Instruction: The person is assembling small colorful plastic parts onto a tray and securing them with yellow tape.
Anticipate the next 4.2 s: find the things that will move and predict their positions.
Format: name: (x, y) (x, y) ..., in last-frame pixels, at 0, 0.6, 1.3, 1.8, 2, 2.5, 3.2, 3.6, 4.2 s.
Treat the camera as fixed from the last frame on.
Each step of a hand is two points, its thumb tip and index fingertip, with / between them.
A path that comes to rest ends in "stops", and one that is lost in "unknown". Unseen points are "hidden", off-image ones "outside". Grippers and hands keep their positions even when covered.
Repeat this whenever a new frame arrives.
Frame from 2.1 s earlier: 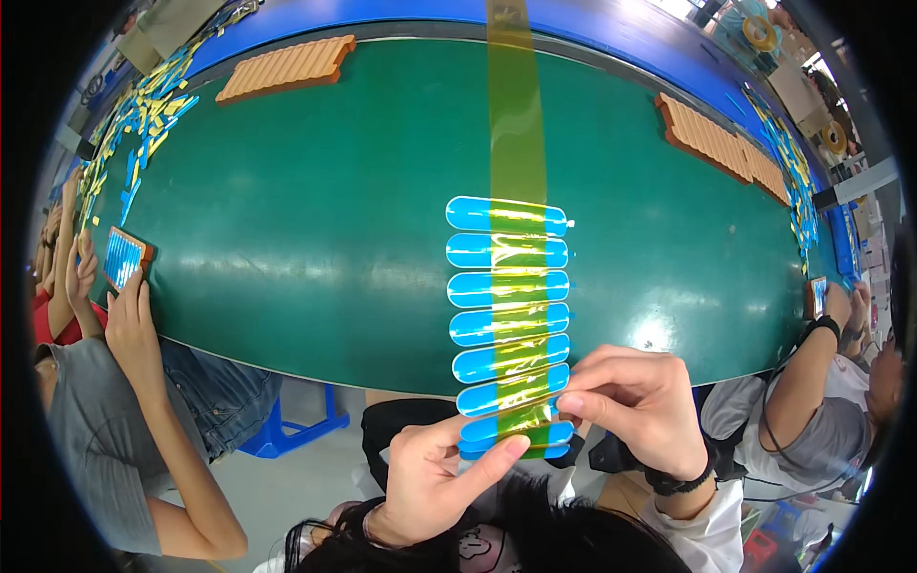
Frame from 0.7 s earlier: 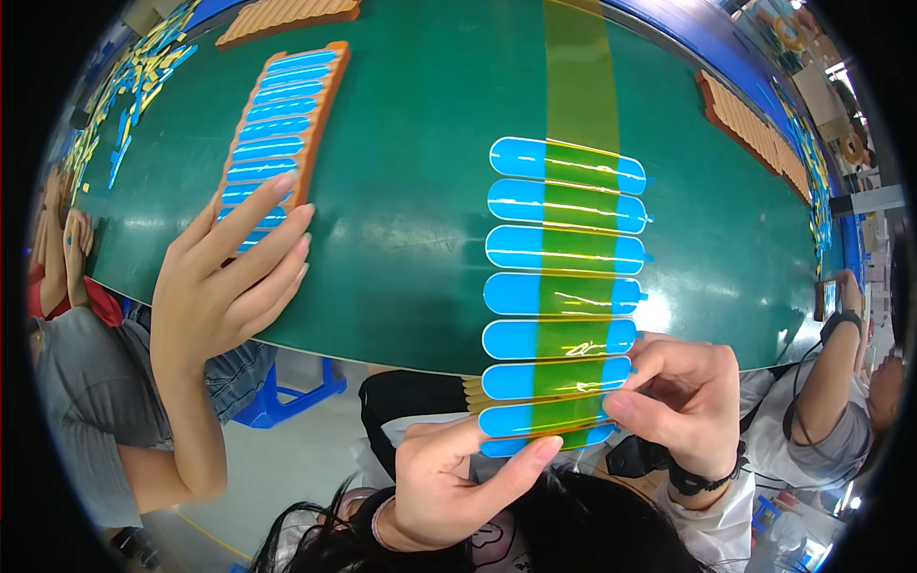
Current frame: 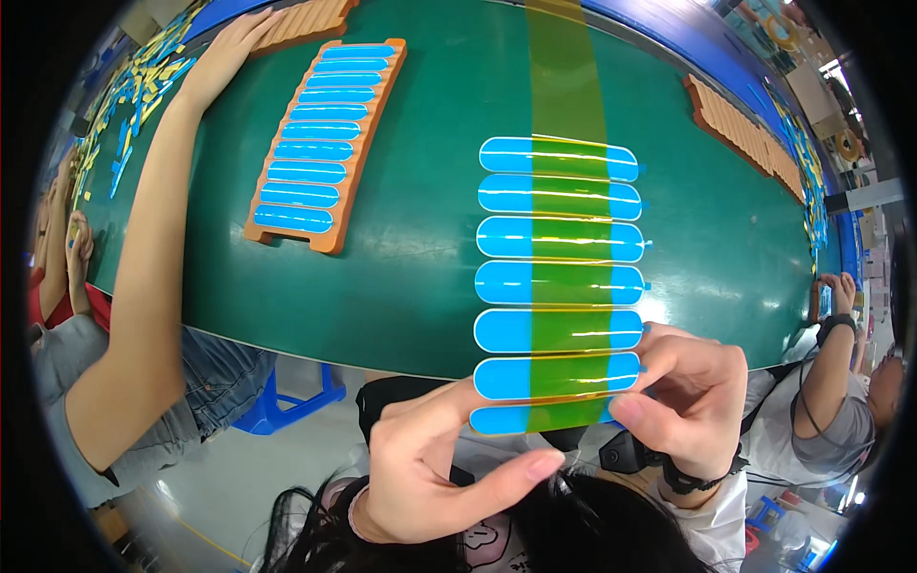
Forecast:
yellow tape strip with blue plastic parts: (560, 286) (569, 288) (549, 290) (526, 277) (547, 261) (590, 274) (571, 406) (559, 418) (567, 426)
orange grooved tray: (325, 143) (325, 143) (325, 143) (325, 143) (325, 143) (331, 134) (478, 226) (514, 247) (564, 272)
left hand: (543, 440)/(533, 374) (540, 411)/(540, 373) (518, 395)/(542, 349) (505, 398)/(511, 356) (474, 406)/(476, 345) (358, 270)/(246, 190) (507, 355)/(390, 245) (482, 384)/(446, 302) (516, 421)/(503, 343)
right hand: (602, 408)/(611, 397) (561, 412)/(571, 377) (648, 155)/(589, 184) (564, 172)/(523, 183) (583, 160)/(539, 173) (626, 217)/(595, 220) (572, 420)/(573, 406) (575, 416)/(588, 395) (586, 415)/(617, 391)

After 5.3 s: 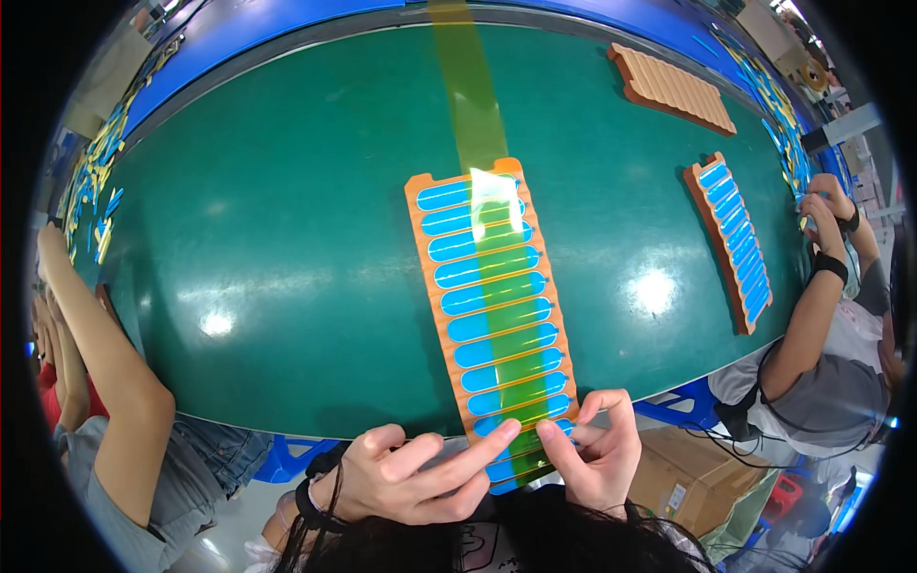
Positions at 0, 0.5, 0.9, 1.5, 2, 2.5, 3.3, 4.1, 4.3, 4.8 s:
yellow tape strip with blue plastic parts: (527, 451) (526, 449) (526, 443) (526, 420) (533, 405) (523, 386) (494, 314) (507, 267) (587, 281) (546, 310)
orange grooved tray: (490, 301) (490, 301) (490, 301) (490, 301) (490, 301) (490, 301) (490, 301) (490, 301) (490, 301) (357, 221)
left hand: (468, 462)/(472, 471) (469, 458)/(456, 471) (467, 460)/(459, 466) (462, 460)/(465, 460) (458, 466)/(473, 460) (430, 372)/(445, 351) outside/(441, 8) unknown
right hand: (539, 427)/(583, 410) (536, 436)/(583, 407) (526, 460)/(581, 411) (552, 421)/(580, 391) (513, 428)/(552, 402) (506, 438)/(555, 407) (466, 352)/(507, 323) (675, 234)/(565, 223) (804, 330)/(702, 262) (758, 329)/(793, 269)

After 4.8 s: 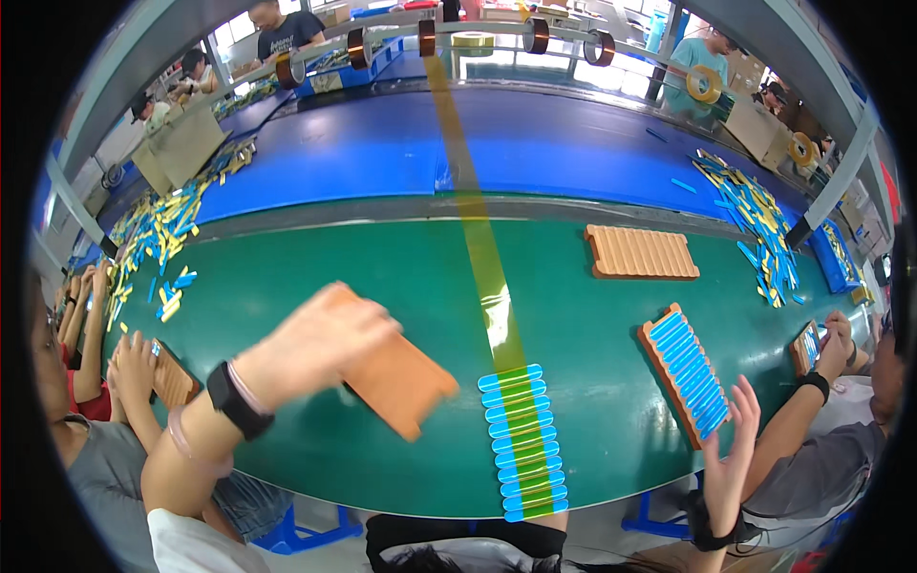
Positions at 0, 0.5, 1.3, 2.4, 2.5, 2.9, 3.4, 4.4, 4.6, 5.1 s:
yellow tape strip with blue plastic parts: (523, 441) (523, 441) (312, 439) (519, 547) (520, 543) (523, 535) (566, 530) (557, 539) (556, 536) (531, 547)
orange grooved tray: (390, 370) (287, 265) stops
orange grooved tray: (685, 375) (687, 377) (465, 421) (428, 395) (428, 395) (464, 440) (489, 435) stops
left hand: (350, 366)/(393, 331) (475, 371)/(452, 330) (283, 361)/(295, 377) (452, 526)/(425, 500) (435, 492)/(386, 451) (455, 524)/(426, 482) (503, 548)/(491, 495) (499, 513)/(505, 425) (502, 503)/(508, 411) (403, 439)/(470, 388)
right hand: (715, 440)/(740, 383) (691, 451)/(750, 382) (451, 513)/(541, 452) (516, 560)/(523, 554) (519, 558)/(524, 551) (520, 549)/(524, 540) (566, 539)/(567, 528) (563, 542)/(568, 531) (560, 544)/(562, 530) (537, 555)/(537, 546)

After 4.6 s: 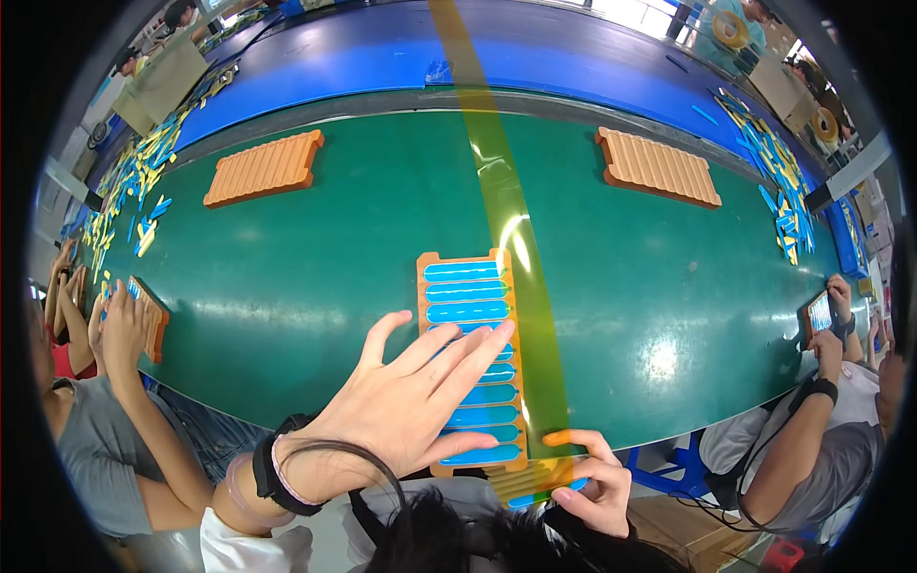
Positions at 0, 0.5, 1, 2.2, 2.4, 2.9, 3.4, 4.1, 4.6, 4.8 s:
yellow tape strip with blue plastic parts: (545, 484) (513, 499) stops
left hand: (485, 443)/(498, 327) (372, 358)/(451, 294) (369, 351)/(443, 310) (384, 373)/(445, 328) (387, 381)/(447, 342) (365, 342)/(434, 293) (360, 332)/(442, 283) (356, 331)/(441, 259) (348, 325)/(430, 254) (359, 330)/(436, 264)
right hand: (548, 498)/(552, 482) (521, 509)/(522, 497) (516, 510)/(515, 496) stops

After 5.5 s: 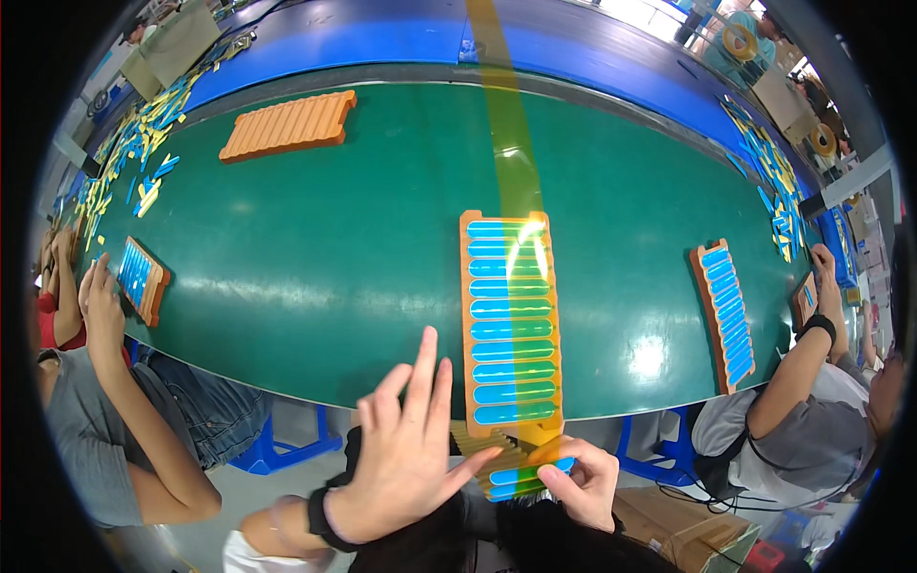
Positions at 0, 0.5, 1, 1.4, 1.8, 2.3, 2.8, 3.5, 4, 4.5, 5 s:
yellow tape strip with blue plastic parts: (526, 470) (522, 473) (532, 466) (535, 462) (539, 459) (544, 444) (542, 442) (545, 437) (536, 434) stops
orange grooved tray: (512, 321) (514, 349) (523, 337) (524, 331) stops
left hand: (485, 450)/(439, 368) (494, 461)/(458, 411) (509, 454)/(469, 392) (513, 450)/(472, 388) (494, 446)/(500, 446) (489, 460)/(481, 468) (488, 464)/(478, 471) (492, 459)/(481, 464) (485, 468)/(489, 462) (454, 423)/(451, 416) (450, 449)/(459, 446)
right hand: (533, 472)/(536, 459) (542, 464)/(560, 444) (553, 454)/(586, 442) (556, 445)/(588, 433) (561, 444)/(594, 430) (586, 429)/(616, 417) (566, 424)/(596, 390) (585, 416)/(607, 385) (546, 433)/(583, 390) (544, 440)/(584, 393) (538, 442)/(576, 396)

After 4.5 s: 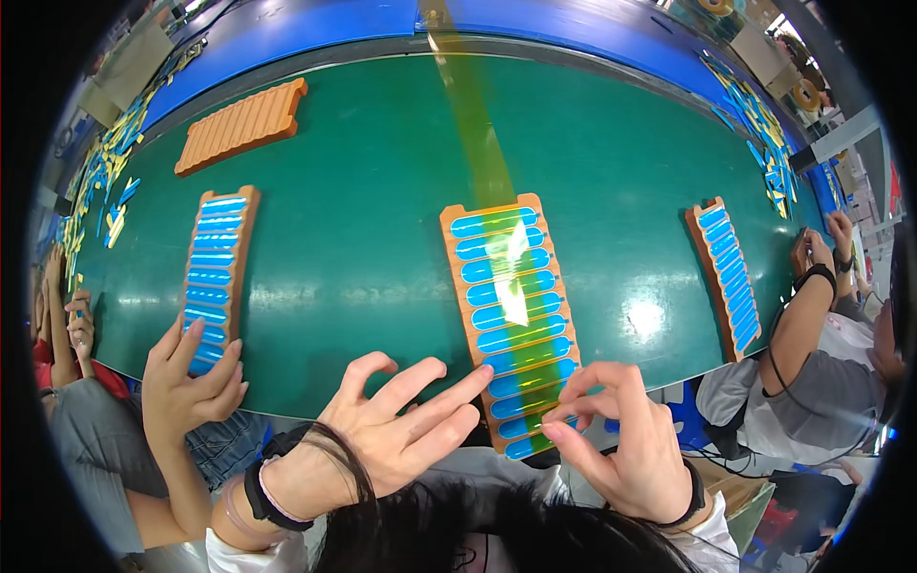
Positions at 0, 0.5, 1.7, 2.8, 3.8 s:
yellow tape strip with blue plastic parts: (533, 431) (530, 435) (515, 345) (479, 294) (389, 342)
orange grooved tray: (510, 315) (510, 315) (510, 315) (561, 366) (681, 111)
orange grooved tray: (218, 275) (218, 275) (218, 275) (218, 275) (260, 249)
left hand: (444, 426)/(440, 418) (444, 453)/(453, 449) (463, 52)/(463, 64) outside (281, 339)/(178, 286)
right hand: (543, 436)/(584, 381) (537, 439)/(575, 386) (470, 287)/(524, 228) (525, 277)/(550, 178) (396, 261)/(437, 241)

